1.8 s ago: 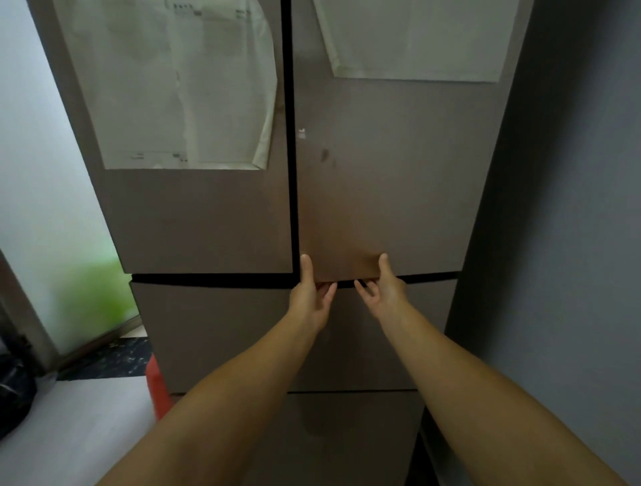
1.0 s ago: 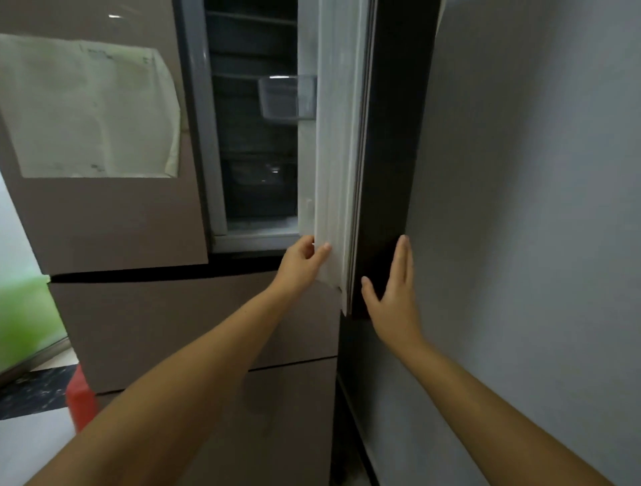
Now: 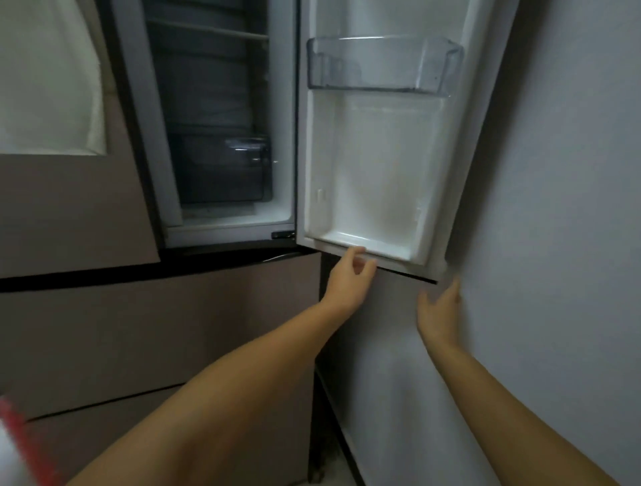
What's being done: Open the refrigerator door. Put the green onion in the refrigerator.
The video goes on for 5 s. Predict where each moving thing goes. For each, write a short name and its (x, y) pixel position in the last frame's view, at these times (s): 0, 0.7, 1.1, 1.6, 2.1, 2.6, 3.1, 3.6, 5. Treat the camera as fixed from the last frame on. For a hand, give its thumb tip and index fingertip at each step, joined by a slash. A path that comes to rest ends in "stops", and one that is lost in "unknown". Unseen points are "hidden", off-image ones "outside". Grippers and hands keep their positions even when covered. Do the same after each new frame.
right-hinged refrigerator door: (391, 125) (311, 181) (311, 181) (311, 181) hidden hidden hidden hidden hidden
left-hinged refrigerator door: (65, 135) outside outside outside outside outside outside hidden hidden
left hand: (372, 261)/(367, 250) (89, 250)/(122, 257) (72, 258)/(115, 263) outside outside outside unknown
right hand: (420, 290)/(454, 276) (130, 206)/(146, 192) (115, 225)/(138, 196) (57, 236)/(54, 204) outside outside outside unknown

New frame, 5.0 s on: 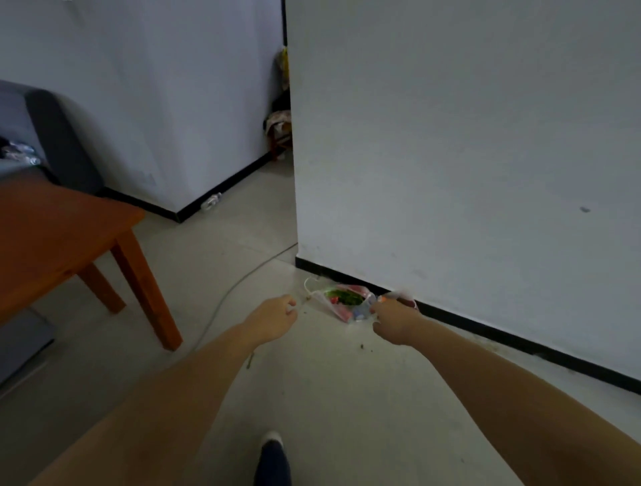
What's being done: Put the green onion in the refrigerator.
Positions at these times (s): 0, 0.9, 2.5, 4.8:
left hand: (294, 310)/(294, 305) (320, 236)/(322, 240) (321, 297)/(322, 299) (333, 290)/(333, 293)
right hand: (376, 323)/(372, 311) (353, 244)/(354, 249) (336, 287)/(336, 284) (340, 290)/(340, 292)

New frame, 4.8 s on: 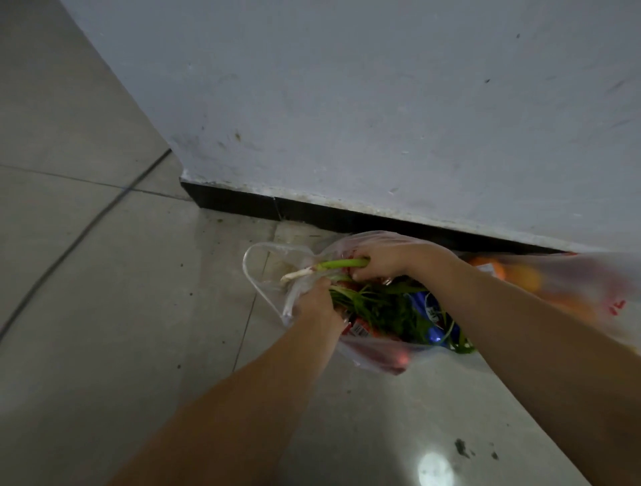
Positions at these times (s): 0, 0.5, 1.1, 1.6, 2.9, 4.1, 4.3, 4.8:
bunch of green onions: (391, 273) (443, 261) hidden hidden hidden hidden hidden hidden
bunch of leafy cilantro: (376, 309) (374, 330) (316, 383) hidden hidden hidden hidden hidden
left hand: (332, 281)/(331, 284) (355, 281)/(355, 285) unknown
right hand: (353, 276)/(352, 277) (381, 249)/(389, 255) unknown

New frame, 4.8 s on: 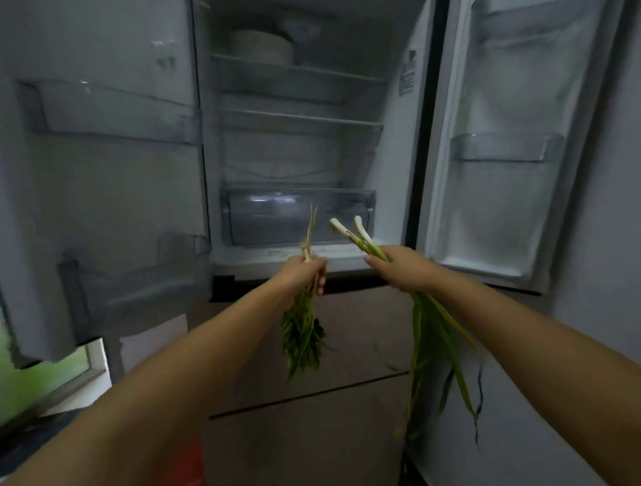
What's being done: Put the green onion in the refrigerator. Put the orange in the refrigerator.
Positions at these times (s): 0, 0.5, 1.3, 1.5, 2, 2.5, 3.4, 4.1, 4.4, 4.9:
bunch of green onions: (423, 299) (365, 172) (304, 162) (294, 172) (314, 161) (314, 161) (314, 161) (314, 161) hidden hidden
bunch of leafy cilantro: (302, 316) (310, 201) (288, 206) (288, 205) (286, 174) (288, 181) (293, 183) (293, 183) hidden hidden
left hand: (326, 261)/(325, 273) (311, 158)/(313, 164) (261, 167)/(263, 167) (261, 167)/(264, 167) (256, 135)/(264, 140) (268, 166)/(277, 168) (277, 155)/(277, 152) (263, 260)/(265, 254) outside unknown
right hand: (363, 255)/(371, 270) (321, 157)/(328, 164) (271, 177)/(271, 173) (269, 184)/(268, 178) (280, 159)/(274, 155) (295, 177)/(285, 171) (314, 169)/(311, 167) (290, 245)/(278, 241) (196, 397)/(172, 394) unknown

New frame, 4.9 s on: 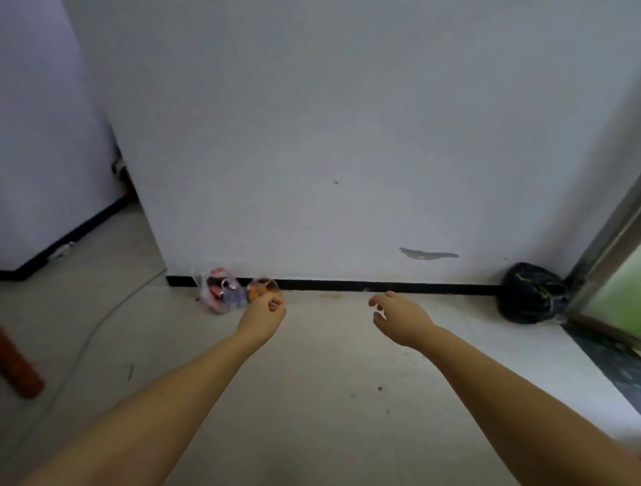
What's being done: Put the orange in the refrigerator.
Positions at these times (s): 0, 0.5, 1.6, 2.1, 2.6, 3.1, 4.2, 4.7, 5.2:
left hand: (282, 309)/(284, 310) (242, 261)/(245, 261) (234, 232)/(236, 234) (262, 282)/(263, 285) unknown
right hand: (373, 311)/(369, 300) (299, 253)/(297, 251) (265, 233)/(265, 236) (268, 283)/(267, 285) unknown

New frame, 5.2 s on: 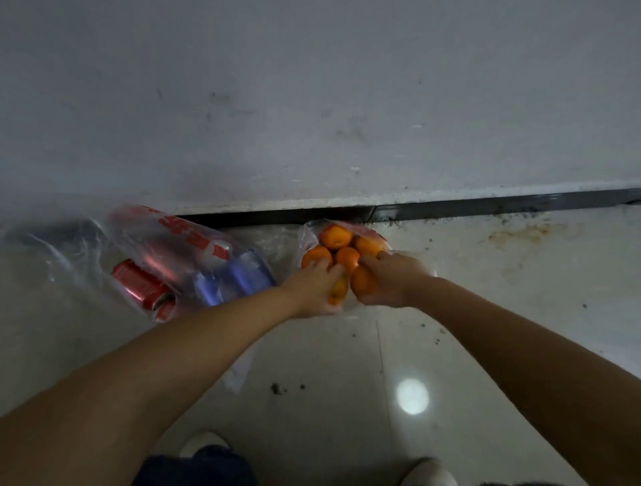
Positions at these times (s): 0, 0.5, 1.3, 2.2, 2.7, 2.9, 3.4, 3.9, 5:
orange: (335, 289) (197, 192) hidden hidden hidden hidden hidden hidden hidden
left hand: (341, 306)/(343, 274) (237, 262)/(213, 180) unknown
right hand: (355, 294)/(357, 260) (464, 267)/(448, 103) unknown

